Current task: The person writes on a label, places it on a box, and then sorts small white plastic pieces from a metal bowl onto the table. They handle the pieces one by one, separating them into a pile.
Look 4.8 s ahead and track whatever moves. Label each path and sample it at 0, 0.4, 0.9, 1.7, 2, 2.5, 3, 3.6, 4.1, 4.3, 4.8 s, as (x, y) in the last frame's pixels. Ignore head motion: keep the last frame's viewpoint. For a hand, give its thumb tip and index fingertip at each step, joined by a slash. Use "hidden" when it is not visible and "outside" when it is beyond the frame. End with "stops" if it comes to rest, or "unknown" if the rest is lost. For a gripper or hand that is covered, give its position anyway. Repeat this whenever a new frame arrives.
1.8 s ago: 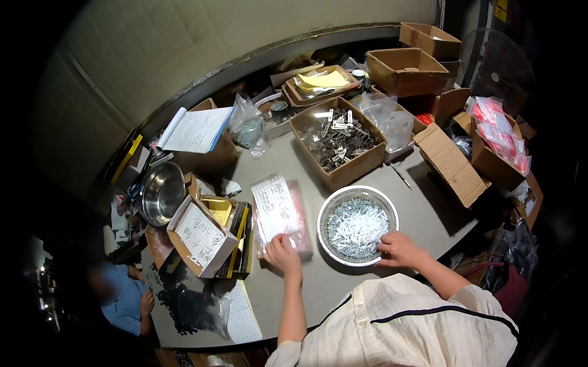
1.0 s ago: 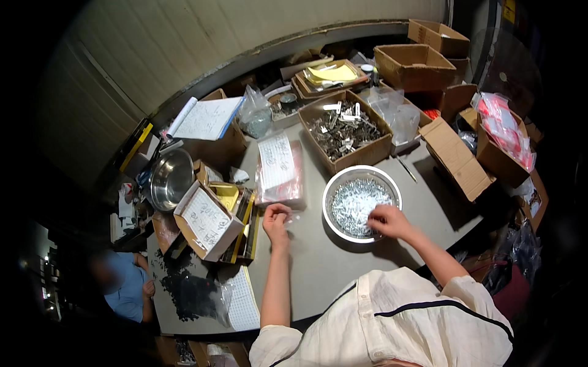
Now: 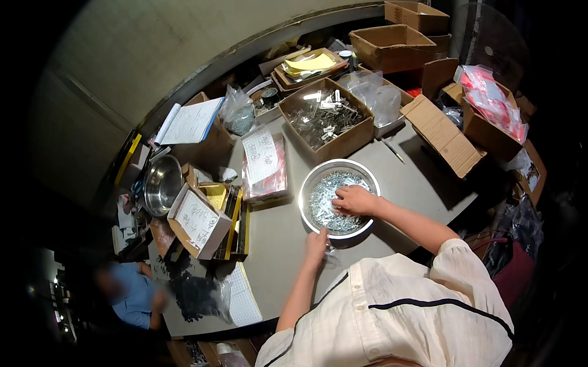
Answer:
round metal bowl of screws and white plugs: (339, 198) (322, 224) (317, 232) stops
small clear zip bag with red strip: (330, 254) (323, 282) (322, 288) (324, 288) (322, 290) (284, 277) (290, 277) stops
bunch of white plastic plugs: (340, 202) (358, 179) (363, 195) stops
left hand: (324, 229)/(329, 239) (311, 255)/(320, 265) (307, 264)/(317, 276) (306, 262)/(317, 274) (306, 262)/(317, 275) (264, 261)/(273, 260) (274, 255)/(277, 256) (274, 255)/(274, 254) (274, 256)/(275, 255) (274, 256)/(275, 254) (270, 259)/(270, 255)
right hand: (338, 211)/(339, 202) (351, 178)/(352, 177) (357, 194)/(357, 187) (323, 244)/(321, 233) (320, 220)/(323, 219) (368, 177)/(366, 184) (367, 191)/(367, 181) (335, 245)/(323, 237) (333, 218)/(327, 215) (344, 204)/(338, 201) (375, 198)/(370, 193)

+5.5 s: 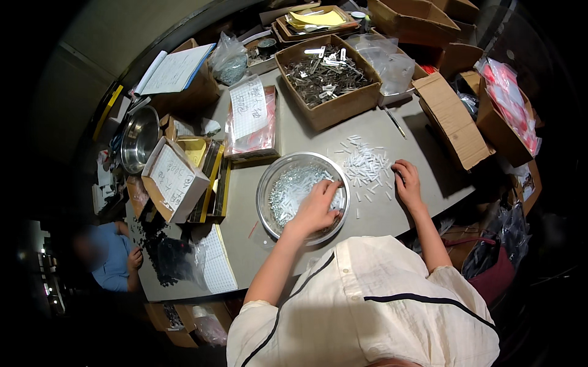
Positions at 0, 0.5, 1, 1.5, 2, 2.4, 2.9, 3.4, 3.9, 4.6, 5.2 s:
left hand: (334, 212)/(340, 185) (316, 185)/(320, 182) (356, 158)/(361, 152) (322, 189)/(324, 176) (322, 185)/(324, 180) (324, 186)/(323, 181) (315, 176)/(312, 176) (324, 177)/(319, 173) (331, 166)/(334, 162) (311, 188)/(309, 185) (342, 160)/(345, 158)

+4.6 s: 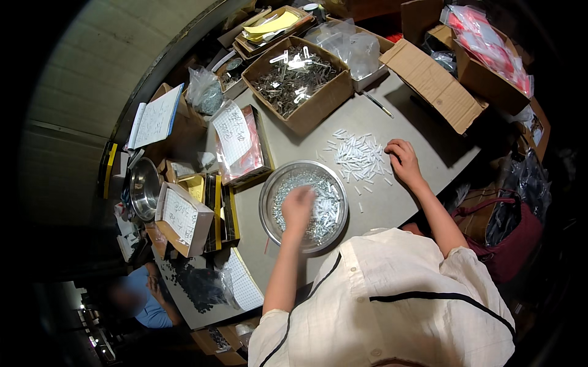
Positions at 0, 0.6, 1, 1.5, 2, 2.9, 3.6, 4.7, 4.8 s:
left hand: (311, 192)/(310, 190) (329, 160)/(334, 156) (310, 176)/(315, 169) (304, 192)/(308, 183) (330, 170)/(335, 163) (323, 192)/(319, 191) (321, 194)/(325, 179) (334, 177)/(327, 170) (332, 185)/(325, 177)

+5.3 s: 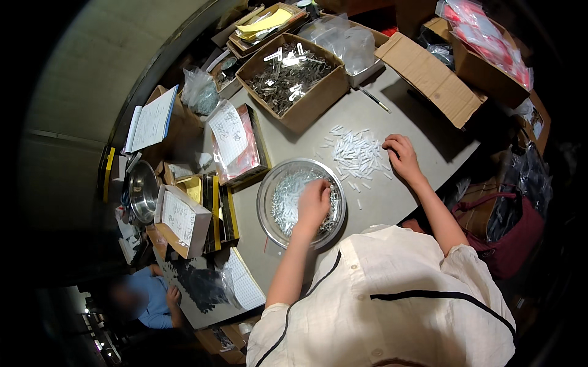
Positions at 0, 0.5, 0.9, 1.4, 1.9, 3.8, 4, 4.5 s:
left hand: (329, 191)/(326, 185) (331, 187)/(328, 183) (332, 191)/(329, 185) (322, 184)/(318, 181) (329, 187)/(321, 183) (333, 210)/(331, 197) (323, 207)/(325, 199) (300, 196)/(297, 185)
right hand: (392, 150)/(388, 147) (392, 151)/(388, 147) (392, 151)/(388, 147) (392, 151)/(388, 147) (392, 151)/(388, 147) (371, 151)/(372, 142) (397, 154)/(397, 141) (368, 179)/(368, 158)

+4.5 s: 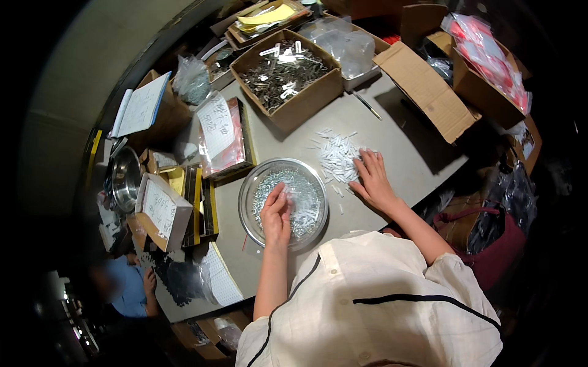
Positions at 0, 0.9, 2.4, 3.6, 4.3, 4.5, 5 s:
left hand: (283, 195)/(281, 184) (350, 174)/(351, 166) (247, 222)/(241, 212) (250, 243)/(252, 236) (309, 213)/(283, 190) (312, 211)/(290, 190) (293, 204)/(292, 195)
right hand: (353, 184)/(355, 163) (357, 152)/(357, 150) (279, 213)/(272, 192) (281, 169)/(286, 176) (352, 130)/(351, 140) (374, 130)/(369, 139) (350, 163)/(345, 164)

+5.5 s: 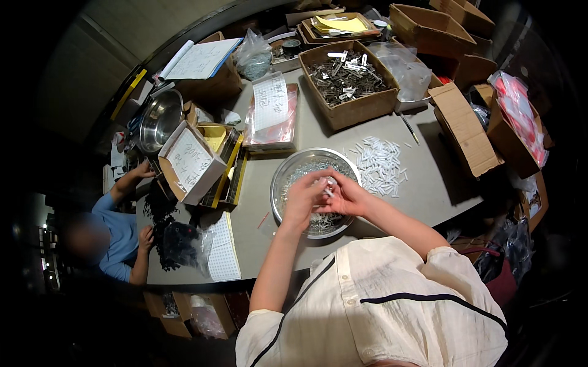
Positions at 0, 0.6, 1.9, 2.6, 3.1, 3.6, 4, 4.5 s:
left hand: (320, 180)/(327, 175) (295, 168)/(308, 167) (307, 187)/(311, 182) (326, 176)/(333, 170) (304, 176)/(307, 170) (325, 212)/(325, 199) (307, 209)/(308, 202) (302, 203)/(306, 195)
right hand: (330, 171)/(318, 183) (354, 164)/(333, 170) (373, 172)/(361, 173) (343, 175)/(327, 180) (384, 159)/(372, 161) (395, 170)/(390, 162) (380, 183)/(375, 173) (336, 192)/(322, 196)

